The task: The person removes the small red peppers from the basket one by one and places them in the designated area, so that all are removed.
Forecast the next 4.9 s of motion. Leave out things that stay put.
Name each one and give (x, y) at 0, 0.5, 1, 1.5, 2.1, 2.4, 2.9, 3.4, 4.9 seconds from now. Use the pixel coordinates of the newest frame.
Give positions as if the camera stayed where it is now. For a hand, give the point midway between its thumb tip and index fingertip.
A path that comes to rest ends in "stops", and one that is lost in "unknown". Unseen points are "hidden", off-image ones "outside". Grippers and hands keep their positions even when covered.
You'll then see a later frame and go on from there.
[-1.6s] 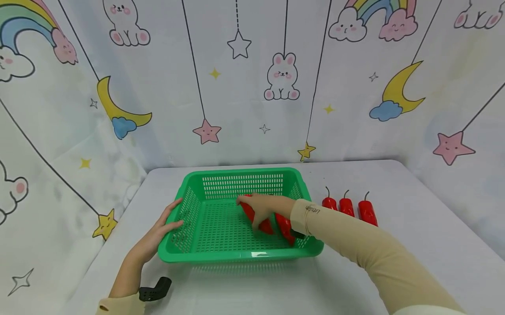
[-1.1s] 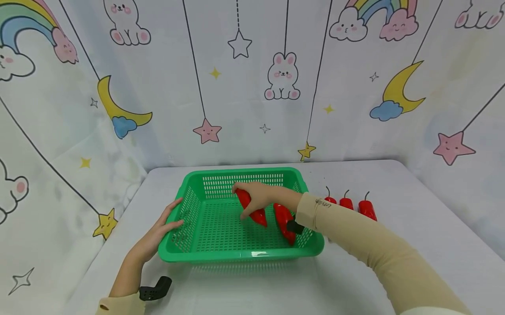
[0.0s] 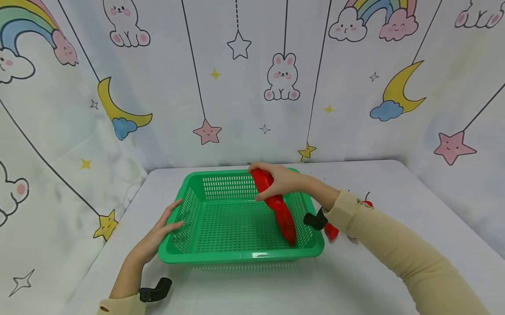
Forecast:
red pepper: (267, 189) (281, 188) (292, 187) (306, 186) (318, 184) (326, 184) (344, 185) (360, 187) (385, 201)
right hand: (252, 187) (265, 183) (277, 181) (292, 180) (304, 178) (313, 177) (331, 177) (347, 180) (373, 193)

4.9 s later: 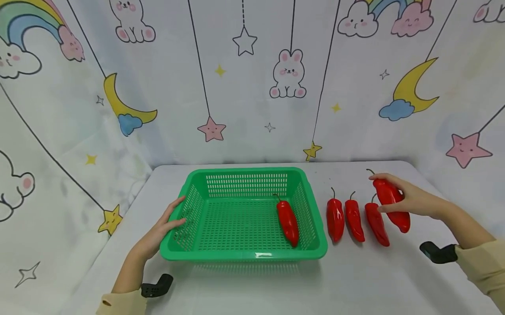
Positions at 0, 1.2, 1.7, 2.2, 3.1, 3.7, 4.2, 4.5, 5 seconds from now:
red pepper: (392, 205) (397, 219) (392, 225) (385, 225) (381, 226) stops
right hand: (380, 195) (387, 210) (383, 216) (376, 217) (373, 215) (377, 214) (379, 213) (377, 205) (365, 188)

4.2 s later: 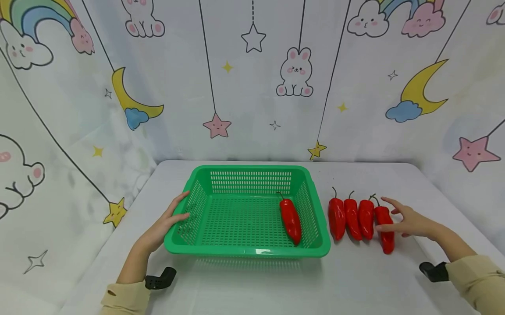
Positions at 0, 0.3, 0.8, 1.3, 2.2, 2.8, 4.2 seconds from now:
right hand: (383, 214) (381, 207) (369, 189) (357, 182) (324, 174) (305, 179) (278, 208)

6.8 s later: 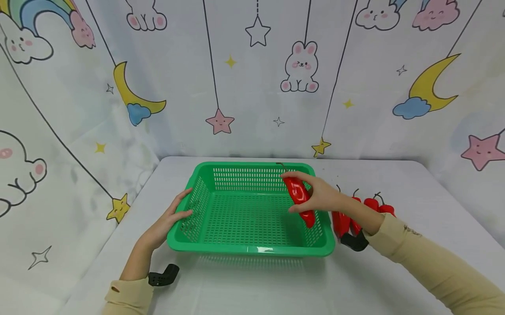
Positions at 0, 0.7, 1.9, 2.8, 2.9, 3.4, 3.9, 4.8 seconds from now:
red pepper: (301, 200) (320, 195) (366, 191) (406, 199) (409, 199) (420, 203) (423, 206) (413, 221)
right hand: (287, 193) (308, 185) (355, 182) (395, 188) (398, 188) (408, 189) (411, 192) (403, 209)

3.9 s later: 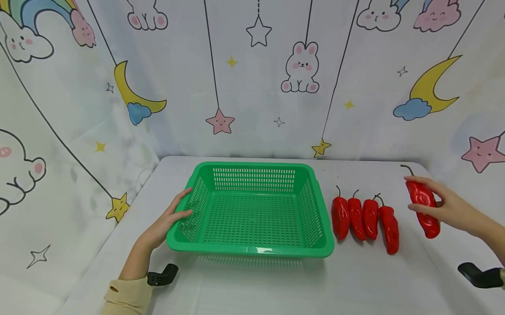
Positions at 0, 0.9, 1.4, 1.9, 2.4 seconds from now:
red pepper: (424, 207) (413, 223) (409, 232) (410, 235) (407, 237)
right hand: (411, 194) (403, 211) (398, 220) (400, 222) (396, 220)

